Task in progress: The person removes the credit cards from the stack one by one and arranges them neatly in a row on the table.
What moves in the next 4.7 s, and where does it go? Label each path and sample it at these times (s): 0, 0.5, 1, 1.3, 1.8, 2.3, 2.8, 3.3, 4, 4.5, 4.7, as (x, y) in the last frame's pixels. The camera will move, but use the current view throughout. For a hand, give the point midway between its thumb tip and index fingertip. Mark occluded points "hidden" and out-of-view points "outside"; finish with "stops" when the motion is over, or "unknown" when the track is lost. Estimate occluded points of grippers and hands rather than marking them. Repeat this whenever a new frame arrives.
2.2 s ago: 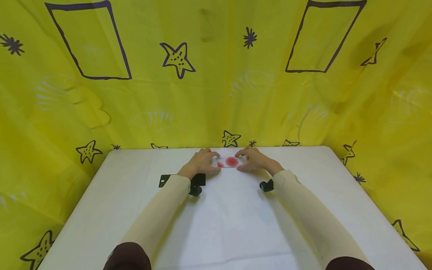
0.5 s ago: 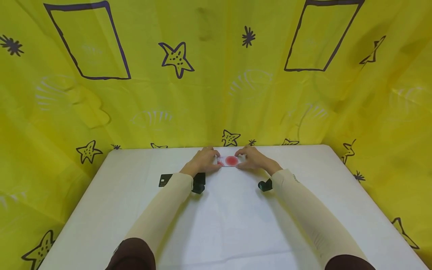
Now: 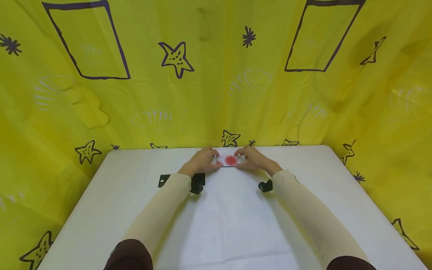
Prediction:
white card with red circle: (227, 161) (227, 159) (226, 158) (226, 157) (226, 158) (226, 160) (227, 163) (226, 166) (221, 173) (220, 176) (219, 176)
left hand: (223, 163) (222, 162) (221, 160) (221, 160) (221, 160) (220, 163) (220, 165) (219, 168) (216, 175) (215, 178) (214, 179)
right hand: (238, 162) (238, 160) (238, 159) (237, 159) (238, 159) (238, 162) (239, 164) (238, 167) (234, 174) (231, 177) (231, 178)

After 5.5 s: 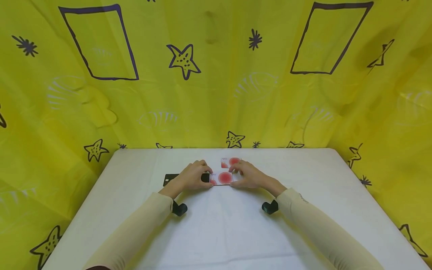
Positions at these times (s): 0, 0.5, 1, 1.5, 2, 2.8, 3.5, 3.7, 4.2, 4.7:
left hand: (216, 180) (216, 180) (216, 180) (216, 180) (215, 180) (215, 180) (216, 176) (216, 175) (218, 167) (218, 161)
right hand: (233, 180) (233, 180) (232, 180) (233, 181) (233, 181) (233, 181) (234, 180) (234, 179) (235, 173) (238, 168)

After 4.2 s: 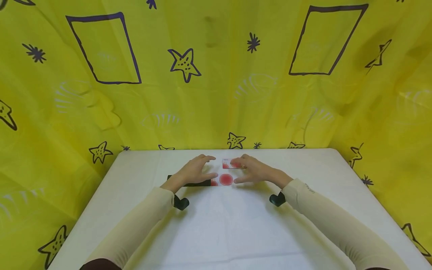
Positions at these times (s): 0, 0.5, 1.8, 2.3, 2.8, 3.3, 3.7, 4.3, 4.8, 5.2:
left hand: (219, 168) (219, 161) (221, 161) (226, 161) (227, 162) stops
right hand: (236, 174) (238, 168) (241, 165) stops

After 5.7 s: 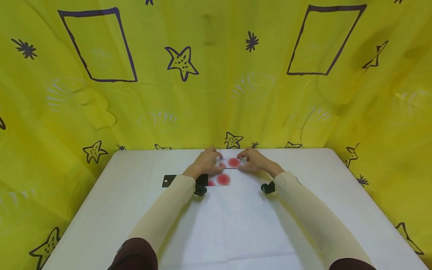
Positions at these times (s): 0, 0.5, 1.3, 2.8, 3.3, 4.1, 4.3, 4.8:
white card with red circle: (230, 163) (230, 161) (232, 157) (245, 164) (245, 168) (243, 177) stops
left hand: (226, 165) (226, 164) (228, 160) (240, 167) (241, 170) (239, 179) stops
right hand: (241, 164) (241, 163) (243, 158) (257, 165) (257, 169) (255, 177) stops

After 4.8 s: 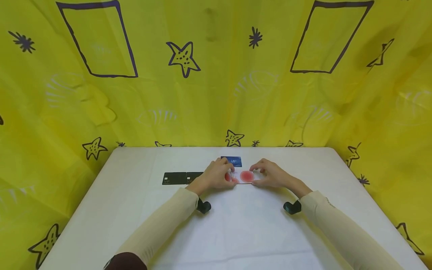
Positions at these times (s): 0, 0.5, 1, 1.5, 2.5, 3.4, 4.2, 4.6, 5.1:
left hand: (238, 178) (238, 179) (238, 179) (238, 179) (238, 179) (238, 170) (235, 166) (230, 163) (228, 162)
right hand: (254, 178) (254, 179) (253, 179) (253, 179) (254, 179) (253, 171) (251, 167) (248, 163) (244, 161)

